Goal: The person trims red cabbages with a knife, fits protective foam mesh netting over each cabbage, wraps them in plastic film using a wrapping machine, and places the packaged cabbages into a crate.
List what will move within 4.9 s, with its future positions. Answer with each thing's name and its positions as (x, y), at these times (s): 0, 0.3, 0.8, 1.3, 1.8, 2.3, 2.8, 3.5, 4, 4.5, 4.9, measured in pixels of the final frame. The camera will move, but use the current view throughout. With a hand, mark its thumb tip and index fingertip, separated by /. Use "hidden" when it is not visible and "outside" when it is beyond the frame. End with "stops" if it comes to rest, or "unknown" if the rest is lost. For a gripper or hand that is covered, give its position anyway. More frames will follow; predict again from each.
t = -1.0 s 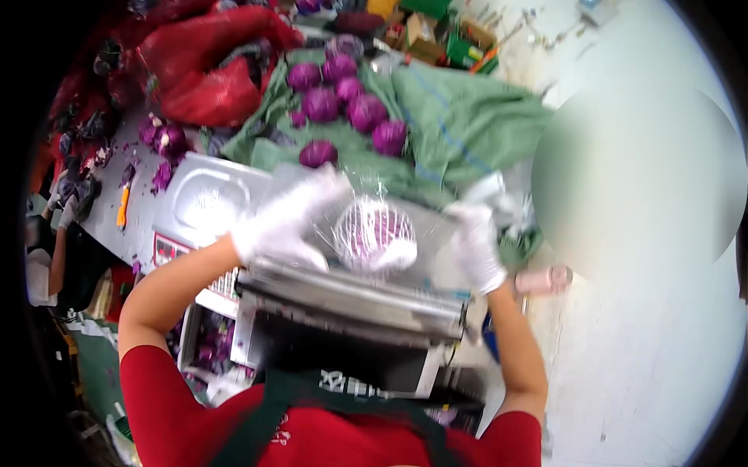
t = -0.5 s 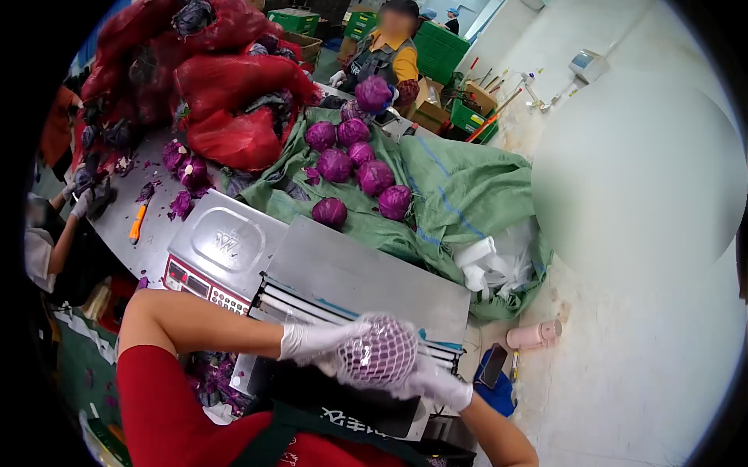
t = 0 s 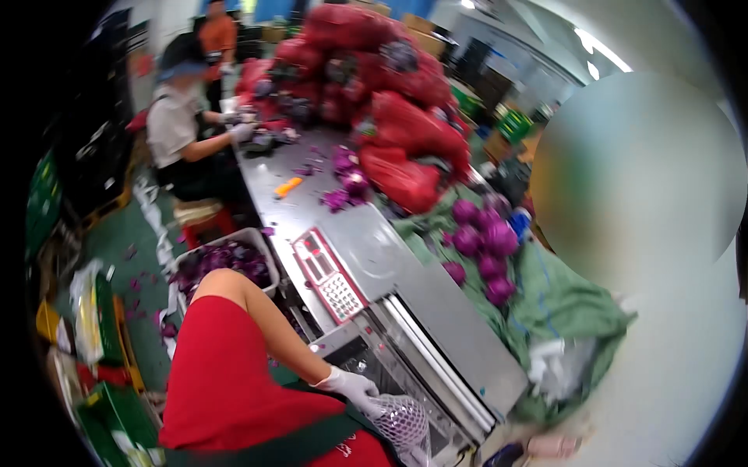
red cabbage in white foam net and film: (399, 421) (395, 423) (376, 447) (373, 450) (347, 454) outside outside hidden hidden hidden hidden
trimmed red cabbage: (355, 184) (355, 184) (355, 184) (355, 184) (355, 184) (355, 184) (355, 184) (355, 184) (361, 180) (381, 203) (388, 253)
clear plastic wrapping film: (401, 418) (388, 398) (375, 440) (373, 448) (349, 455) outside outside hidden hidden hidden hidden
left hand: (385, 408)/(375, 406) (365, 383)/(360, 393) (339, 419)/(335, 422) (375, 424)/(376, 431) (391, 433)/(378, 456) outside outside (364, 261)/(372, 261) (368, 191)/(364, 165) (384, 207)/(391, 187) (389, 262)/(408, 235)
right hand: (413, 416)/(407, 398) (412, 397)/(415, 378) (414, 412)/(420, 391) (384, 407)/(387, 384) outside outside outside outside/(435, 464) outside outside/(432, 464) outside

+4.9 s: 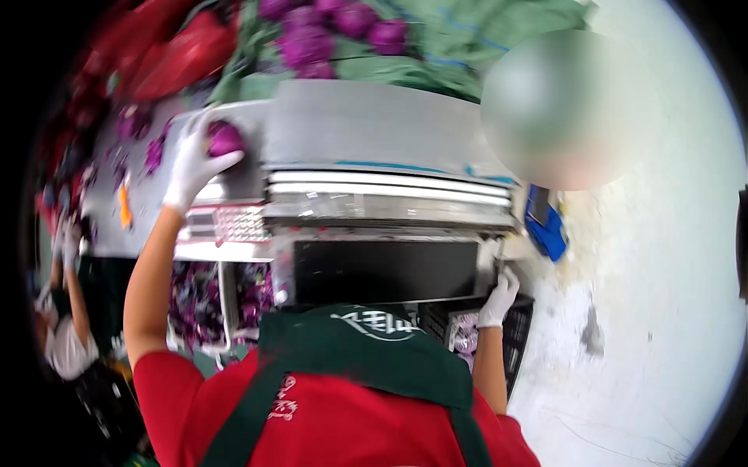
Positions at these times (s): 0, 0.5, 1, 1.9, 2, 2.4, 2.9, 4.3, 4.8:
trimmed red cabbage: (223, 142) (215, 157) (214, 158) (214, 158) (214, 158) (214, 158) (214, 158) (411, 134) (418, 136)
white foam mesh sleeve: hidden (507, 77) (580, 187) (388, 303) (372, 297) (294, 252) (213, 144) (412, 135) (419, 136)
left hand: (231, 151)/(216, 107) (217, 152)/(183, 122) (188, 211)/(182, 205) (319, 253)/(315, 248) (295, 255)/(288, 248) (245, 268)/(258, 261) (195, 170)/(192, 171) (412, 101)/(407, 98) (358, 147)/(366, 113)
right hand: (504, 274)/(504, 268) (517, 119)/(523, 113) (632, 143)/(637, 136) (320, 284)/(306, 262) (319, 261)/(304, 250) (266, 206)/(268, 200) (221, 123)/(233, 127) (435, 100)/(426, 107) (486, 154)/(483, 131)

